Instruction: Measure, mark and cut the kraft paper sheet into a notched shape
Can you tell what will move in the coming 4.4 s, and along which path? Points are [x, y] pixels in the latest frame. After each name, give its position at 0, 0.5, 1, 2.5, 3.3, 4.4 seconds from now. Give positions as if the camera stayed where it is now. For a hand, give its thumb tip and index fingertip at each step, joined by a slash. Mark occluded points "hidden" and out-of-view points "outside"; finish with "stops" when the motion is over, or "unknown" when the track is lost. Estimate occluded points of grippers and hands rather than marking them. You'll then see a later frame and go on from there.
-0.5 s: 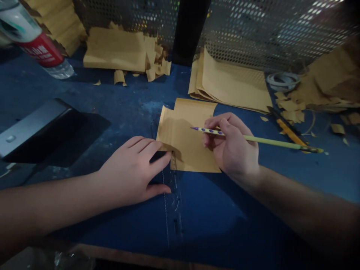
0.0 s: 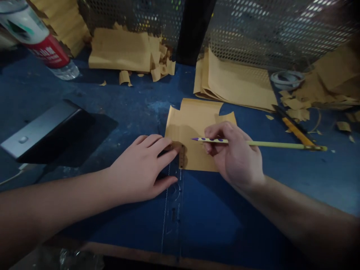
yellow pencil with purple dots: [254, 143] [244, 150] [240, 166] [240, 165] [239, 165] [240, 156]
clear plastic ruler: [174, 195] [174, 186] [176, 182] [176, 183] [176, 184] [161, 175]
left hand: [174, 175]/[177, 152] [175, 177]/[181, 149] [177, 181]/[182, 149] [176, 180]/[181, 152] [174, 178]/[180, 153] [164, 161]/[181, 166]
right hand: [220, 123]/[213, 138] [198, 156]/[206, 152] [204, 165]/[209, 163] [203, 163]/[208, 162] [204, 166]/[211, 166] [205, 162]/[212, 158]

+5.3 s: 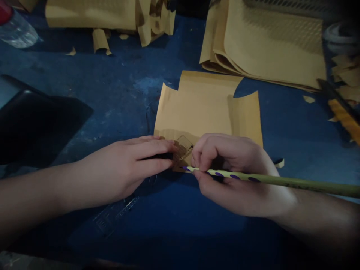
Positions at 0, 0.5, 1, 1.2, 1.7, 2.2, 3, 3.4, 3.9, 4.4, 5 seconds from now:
yellow pencil with purple dots: [259, 178] [258, 179] [258, 179] [257, 179] [256, 179] [255, 178] [255, 181] [254, 185] [297, 185] [222, 207] [300, 183]
clear plastic ruler: [146, 182] [146, 182] [146, 181] [146, 181] [146, 181] [145, 182] [145, 181] [143, 182] [166, 146] [152, 129] hidden
notched kraft paper sheet: [207, 120] [207, 120] [207, 120] [207, 120] [207, 120] [207, 120] [207, 120] [207, 120] [207, 120] [198, 120] [231, 116]
left hand: [150, 166]/[173, 165] [149, 165]/[174, 164] [150, 166]/[174, 165] [150, 165]/[175, 165] [150, 166]/[175, 164] [157, 173]/[178, 164] [157, 172]/[176, 165] [158, 171]/[177, 164] [148, 160]/[163, 161] [146, 144]/[156, 120] [133, 183]/[167, 158]
right hand: [204, 173]/[210, 174] [202, 172]/[208, 174] [202, 172]/[208, 175] [202, 173]/[208, 174] [202, 172]/[207, 175] [201, 173]/[205, 175] [201, 174]/[207, 177] [197, 174]/[202, 180] [222, 155]/[228, 150] [196, 183]/[191, 176] [327, 143]/[279, 156]

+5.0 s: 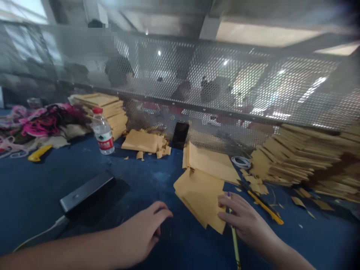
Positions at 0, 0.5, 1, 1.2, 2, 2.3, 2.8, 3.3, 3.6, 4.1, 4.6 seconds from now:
yellow pencil with purple dots: [234, 234] [261, 240] [265, 240] [247, 206] [223, 231] [222, 213] [244, 200] [237, 204] [234, 201] [233, 202] [236, 213]
clear plastic ruler: hidden hidden [192, 237] [204, 210] [185, 215] [186, 215] [191, 211] stops
notched kraft paper sheet: [201, 197] [204, 195] [203, 202] [204, 201] [190, 191] [188, 187] [193, 183] stops
left hand: [152, 239]/[173, 218] [157, 242]/[162, 228] [169, 235]/[177, 239] [191, 220]/[192, 212] [184, 220]/[188, 205] [187, 223]/[188, 205] [192, 219]/[194, 217] [190, 215]/[198, 220] stops
right hand: [232, 210]/[223, 218] [229, 208]/[227, 206] [229, 203]/[230, 205] [221, 185]/[220, 180] [216, 211]/[208, 212] [215, 198]/[208, 201] [219, 192]/[212, 194] [217, 198]/[207, 201] [216, 196]/[208, 201] [216, 199]/[210, 204] [214, 214]/[214, 210]

